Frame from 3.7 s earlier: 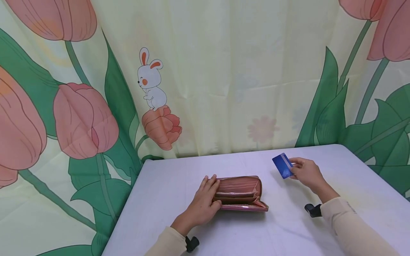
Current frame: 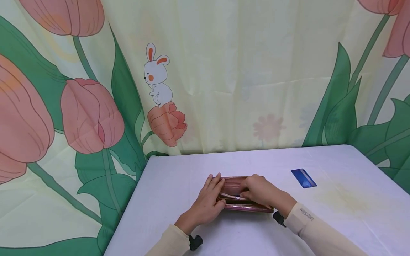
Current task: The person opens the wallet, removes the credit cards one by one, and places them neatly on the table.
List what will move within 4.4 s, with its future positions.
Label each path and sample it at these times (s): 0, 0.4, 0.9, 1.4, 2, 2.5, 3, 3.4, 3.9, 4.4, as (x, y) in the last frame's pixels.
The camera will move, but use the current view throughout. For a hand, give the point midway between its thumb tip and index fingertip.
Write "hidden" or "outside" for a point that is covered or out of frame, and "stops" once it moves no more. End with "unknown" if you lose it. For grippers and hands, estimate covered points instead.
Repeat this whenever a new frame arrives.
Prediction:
blue card with white lettering: hidden (234, 195) (239, 188) (255, 168) (306, 156) (315, 166) (324, 174) stops
right hand: (243, 198) (244, 198) (244, 186) (264, 167) (316, 156) unknown

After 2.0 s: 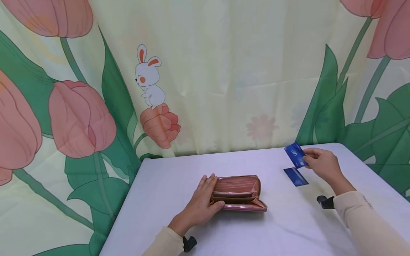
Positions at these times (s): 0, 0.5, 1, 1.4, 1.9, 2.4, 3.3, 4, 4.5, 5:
blue card with white lettering: (297, 155) (306, 164) (315, 172) stops

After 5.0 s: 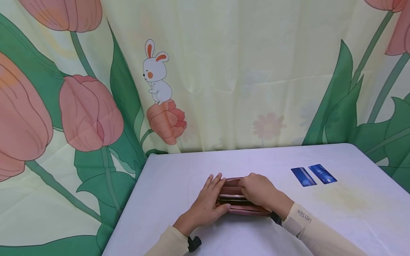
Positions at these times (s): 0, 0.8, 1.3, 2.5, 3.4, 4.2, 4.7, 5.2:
white card with black stripe: hidden hidden hidden (242, 176) (302, 174) (318, 196) (321, 199) (323, 202)
right hand: (243, 192) (242, 192) (242, 190) (251, 175) (313, 175) (329, 195) unknown

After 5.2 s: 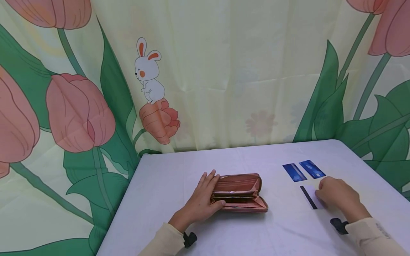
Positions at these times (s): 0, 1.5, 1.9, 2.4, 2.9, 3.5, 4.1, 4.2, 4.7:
red card with black stripe: hidden hidden hidden hidden hidden (232, 193) (246, 180) (251, 175) (286, 166)
right hand: (322, 196) (241, 186) (237, 197) (239, 197) (240, 199) (237, 192) (248, 174) (256, 168) (292, 159)

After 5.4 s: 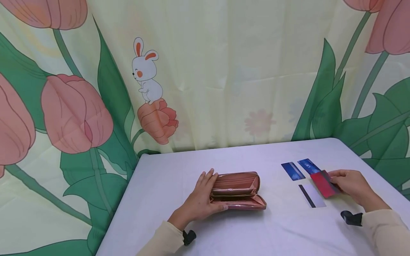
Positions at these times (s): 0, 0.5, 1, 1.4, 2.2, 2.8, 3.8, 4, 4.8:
right hand: (333, 177) (340, 185) unknown

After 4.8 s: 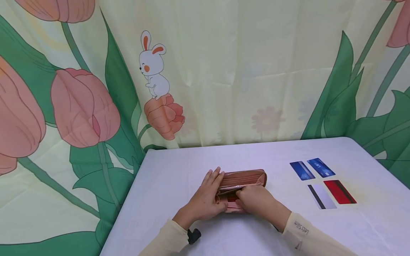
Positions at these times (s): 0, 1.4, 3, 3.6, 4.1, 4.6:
red card with black stripe: hidden hidden (335, 211) (344, 228) (344, 235) (343, 243)
right hand: (243, 201) (242, 200) (343, 207) (352, 226) unknown

